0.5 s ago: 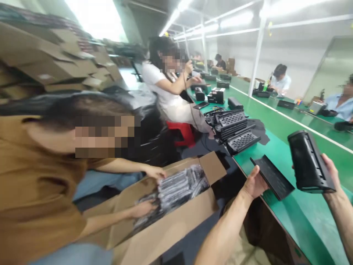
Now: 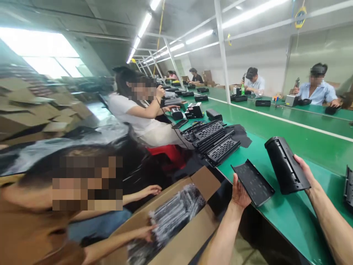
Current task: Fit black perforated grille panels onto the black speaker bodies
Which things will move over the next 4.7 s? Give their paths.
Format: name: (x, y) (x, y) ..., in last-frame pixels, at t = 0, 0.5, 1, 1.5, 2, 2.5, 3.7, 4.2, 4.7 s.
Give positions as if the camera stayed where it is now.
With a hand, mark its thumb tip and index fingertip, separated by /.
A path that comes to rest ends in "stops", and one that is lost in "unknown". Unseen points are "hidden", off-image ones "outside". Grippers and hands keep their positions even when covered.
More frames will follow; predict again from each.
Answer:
black speaker body: (287, 165) (286, 169) (285, 169) (287, 168) (273, 174) (270, 178) (264, 180) (266, 176) (268, 170)
black perforated grille panel: (253, 183) (251, 189) (253, 190) (259, 185) (257, 186) (258, 189) hidden hidden (266, 183)
left hand: (235, 172)/(253, 169) (231, 180)/(256, 171) (232, 177)/(257, 171) (241, 174)/(261, 170) (245, 175)/(265, 168) (247, 175)/(266, 167) (243, 175)/(263, 170) (246, 171)/(239, 146) (245, 168)/(245, 150)
right hand: (291, 158)/(284, 159) (291, 164)/(284, 165) (290, 162)/(281, 165) (291, 161)/(282, 163) (263, 167)/(266, 148) (257, 172)/(263, 152) unknown

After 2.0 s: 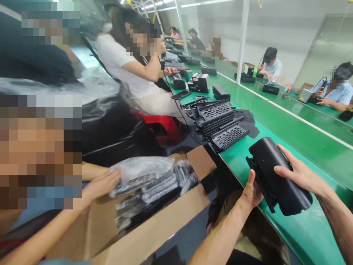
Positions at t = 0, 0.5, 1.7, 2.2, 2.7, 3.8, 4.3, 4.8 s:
black speaker body: (282, 175) (277, 178) (268, 178) (273, 175) (280, 172) (286, 185) (284, 181) (288, 182)
black perforated grille panel: (261, 184) (262, 187) hidden hidden (276, 185) (282, 198) (280, 192) (284, 192)
left hand: (252, 170)/(272, 166) (254, 171)/(273, 165) (248, 169)/(268, 167) (257, 169)/(248, 137) (257, 165)/(256, 143) (269, 188)/(269, 162) (267, 179)/(265, 157) (270, 176)/(268, 159)
right hand: (275, 167)/(277, 146) (266, 170)/(272, 149) unknown

